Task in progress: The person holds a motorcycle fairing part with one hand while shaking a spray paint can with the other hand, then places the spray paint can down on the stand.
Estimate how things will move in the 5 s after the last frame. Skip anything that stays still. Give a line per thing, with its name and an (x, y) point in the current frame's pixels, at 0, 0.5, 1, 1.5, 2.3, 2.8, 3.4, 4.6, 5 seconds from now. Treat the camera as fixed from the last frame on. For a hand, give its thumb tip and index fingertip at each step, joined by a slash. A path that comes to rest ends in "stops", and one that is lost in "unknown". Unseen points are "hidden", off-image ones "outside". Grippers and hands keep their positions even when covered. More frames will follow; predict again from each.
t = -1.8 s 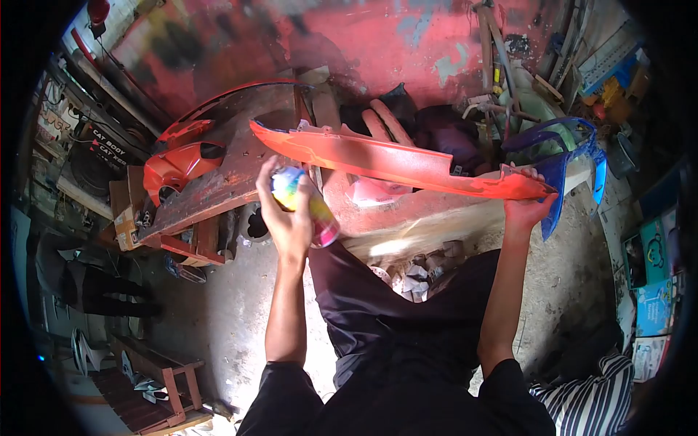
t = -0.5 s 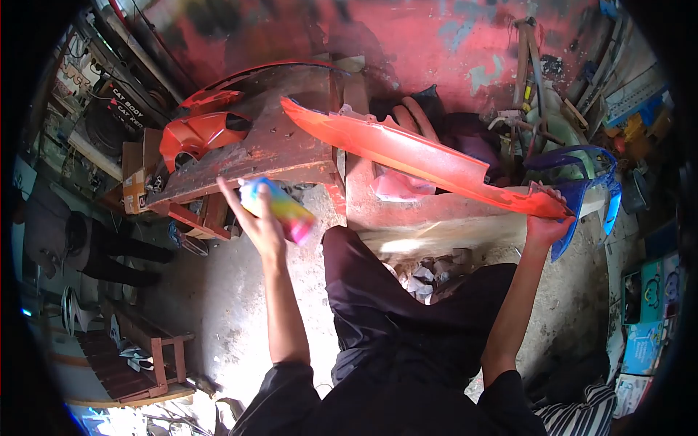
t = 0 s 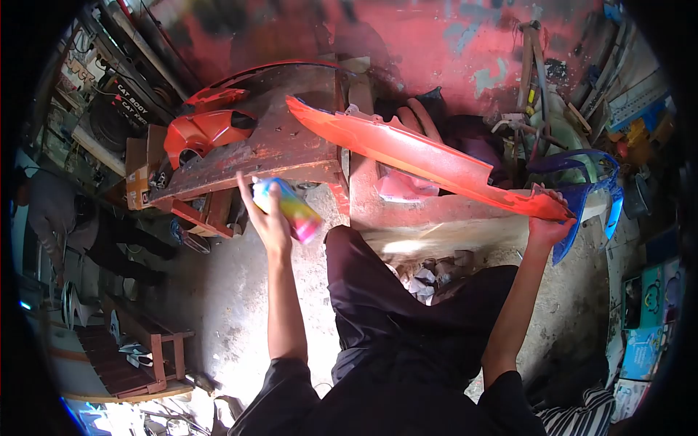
long red motorcycle fairing panel: (429, 161) (429, 162) (429, 162) (429, 160) (425, 162) (426, 161) (432, 162) (448, 170) (455, 174)
rainbow spray paint can: (289, 209) (277, 205) (291, 197) (264, 186) (269, 192) (327, 239) (351, 250) (385, 187) (389, 187)
left hand: (272, 186)/(250, 174) (252, 181)/(231, 174) (277, 174)/(262, 165) (244, 163)/(233, 163) (253, 169)/(227, 166) (322, 214)/(300, 197) (357, 228)/(339, 208) (363, 153)/(388, 151) (367, 153)/(395, 154)
right hand: (579, 219)/(565, 202) (579, 220)/(565, 202) (576, 219)/(563, 203) (577, 218)/(563, 203) (572, 224)/(559, 207) (565, 233)/(552, 215) (558, 240)/(549, 215) (567, 231)/(555, 216) (571, 249)/(555, 214)

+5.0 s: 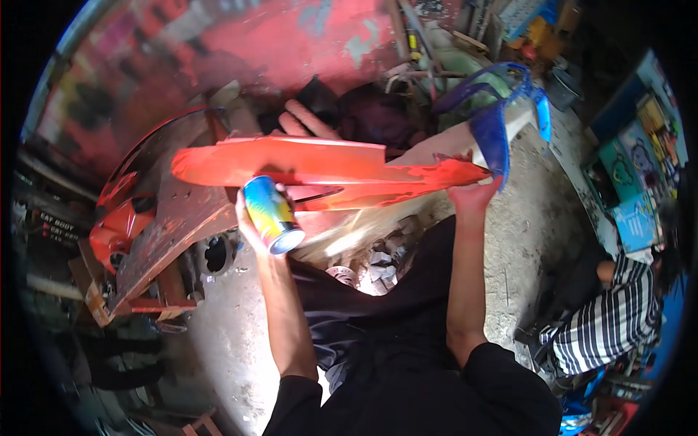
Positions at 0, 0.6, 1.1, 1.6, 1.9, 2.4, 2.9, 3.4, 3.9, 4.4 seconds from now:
long red motorcycle fairing panel: (334, 167) (342, 166) (339, 168) (339, 170) (337, 172) (336, 172) (334, 190) (338, 189) (335, 180) (331, 176)
rainbow spray paint can: (273, 215) (273, 212) (266, 213) (267, 217) (272, 237) (265, 276) (324, 282) (248, 266) (200, 248) (243, 278)
left hand: (237, 193)/(263, 180) (237, 189)/(261, 176) (231, 192)/(256, 179) (231, 194)/(257, 182) (237, 213)/(260, 203) (239, 256)/(219, 245) (342, 285)/(324, 263) (239, 243)/(210, 237) (180, 225)/(153, 222) (228, 254)/(208, 245)
right hand: (506, 177)/(471, 150) (501, 172)/(454, 143) (469, 159)/(430, 145) (465, 157)/(440, 152) (454, 160)/(438, 162) (444, 172)/(431, 176) (442, 183)/(429, 190) (446, 180)/(433, 188) (445, 174)/(431, 179) (445, 163)/(427, 157)

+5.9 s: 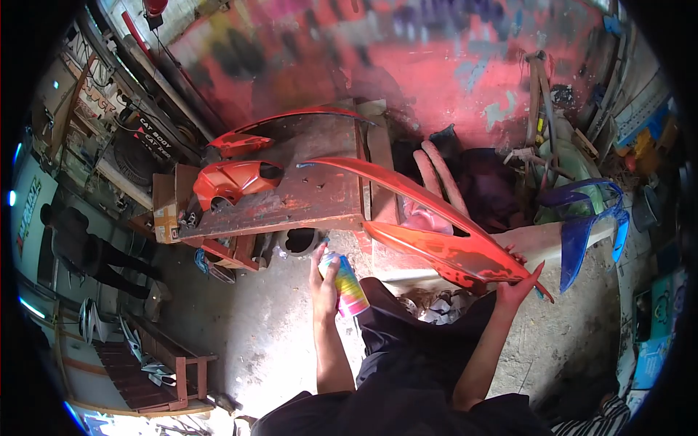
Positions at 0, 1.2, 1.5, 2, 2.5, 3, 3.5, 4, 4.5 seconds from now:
long red motorcycle fairing panel: (450, 242) (461, 281) (460, 280) (460, 280) (460, 279) (459, 281) (460, 279) (462, 282) (467, 273)
rainbow spray paint can: (345, 283) (345, 290) (344, 294) (304, 274) (308, 258) (323, 263) (314, 265) (305, 262) (307, 281)
left hand: (335, 261)/(327, 246) (330, 268)/(316, 253) (332, 272)/(315, 256) (281, 261)/(267, 255) (290, 241)/(280, 235) (306, 241)/(296, 233) (292, 245)/(283, 235) (286, 240)/(276, 232) (289, 256)/(278, 245)
right hand: (544, 262)/(524, 263) (546, 295)/(536, 282) (536, 304)/(536, 288) (533, 307)/(533, 297) (532, 304)/(536, 290) (538, 302)/(536, 289) (546, 294)/(532, 296) (547, 296)/(530, 286) (551, 300)/(534, 279)

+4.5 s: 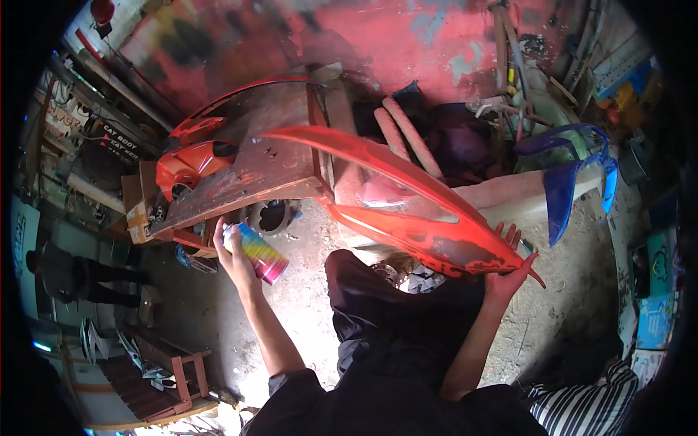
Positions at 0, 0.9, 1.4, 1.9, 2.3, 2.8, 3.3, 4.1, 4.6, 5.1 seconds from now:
long red motorcycle fairing panel: (438, 228) (441, 194) (437, 192) (436, 188) (438, 189) (442, 185) stops
rainbow spray paint can: (257, 253) (259, 243) (301, 236) (350, 279) (380, 284) (428, 292) (460, 302) (379, 282) (332, 280) (338, 286)
left hand: (233, 229)/(225, 219) (228, 224)/(221, 214) (288, 208)/(266, 193) (356, 267)/(328, 237) (396, 288)/(379, 256) (448, 306)/(444, 279) (477, 316)/(478, 289) (393, 280)/(374, 259) (325, 256)/(296, 239) (332, 263)/(309, 246)
right hand: (539, 253)/(517, 230) (530, 227)/(511, 197) (531, 226)/(514, 194) (533, 225)/(516, 193) (534, 223)/(515, 190) (536, 217)/(518, 184) (538, 215)/(519, 180) (535, 209)/(516, 178) (540, 204)/(519, 175) (540, 204)/(511, 174)

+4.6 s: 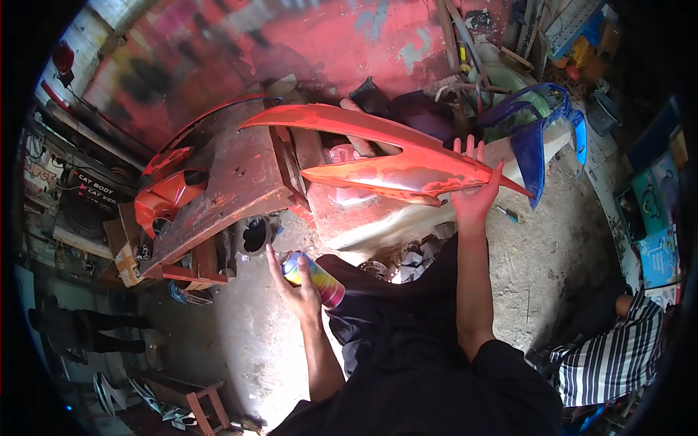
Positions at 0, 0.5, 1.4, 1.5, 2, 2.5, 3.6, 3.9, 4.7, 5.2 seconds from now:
long red motorcycle fairing panel: (404, 161) (404, 164) (398, 139) (399, 139) (400, 139) (399, 136) (395, 141) (393, 141) (395, 160) (395, 166)
rainbow spray paint can: (314, 279) (323, 284) (347, 269) (376, 288) (387, 280) (407, 286) (270, 242) (312, 262) (295, 273) (269, 269)
left hand: (302, 257)/(273, 246) (312, 263)/(287, 251) (349, 252)/(326, 233) (394, 283)/(371, 257) (406, 282)/(387, 261) (426, 288)/(412, 268) (256, 221)/(233, 214) (317, 249)/(294, 231) (292, 249)/(270, 236) (243, 253)/(230, 246)
right hand: (506, 164)/(480, 142) (506, 163)/(471, 142) (494, 126)/(476, 129) (492, 126)/(476, 128) (492, 126)/(478, 130) (489, 125)/(477, 130) (488, 127)/(476, 130) (489, 129)/(476, 132) (493, 155)/(469, 142) (489, 161)/(470, 148)

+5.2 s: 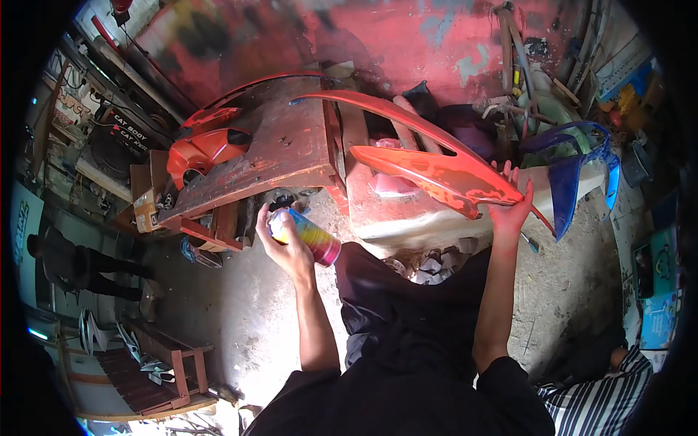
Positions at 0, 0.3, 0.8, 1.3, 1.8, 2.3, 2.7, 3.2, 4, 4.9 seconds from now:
rainbow spray paint can: (305, 237) (351, 263) (325, 248) (320, 241) (320, 226) (315, 228) (338, 251) (338, 260) (310, 233) (344, 233)
left hand: (284, 214)/(270, 205) (345, 243)/(331, 229) (309, 228)/(285, 218) (304, 223)/(280, 218) (308, 203)/(284, 197) (300, 203)/(276, 194) (330, 222)/(298, 201) (332, 231)/(317, 215) (282, 211)/(267, 197) (324, 212)/(300, 194)
right hand: (531, 181)/(515, 165) (531, 181)/(515, 166) (531, 180)/(515, 165) (531, 181)/(516, 168) (529, 182)/(515, 172) (538, 185)/(519, 164) (548, 191)/(527, 160) (549, 196)/(530, 164) (549, 195)/(532, 168) (548, 197)/(531, 172)

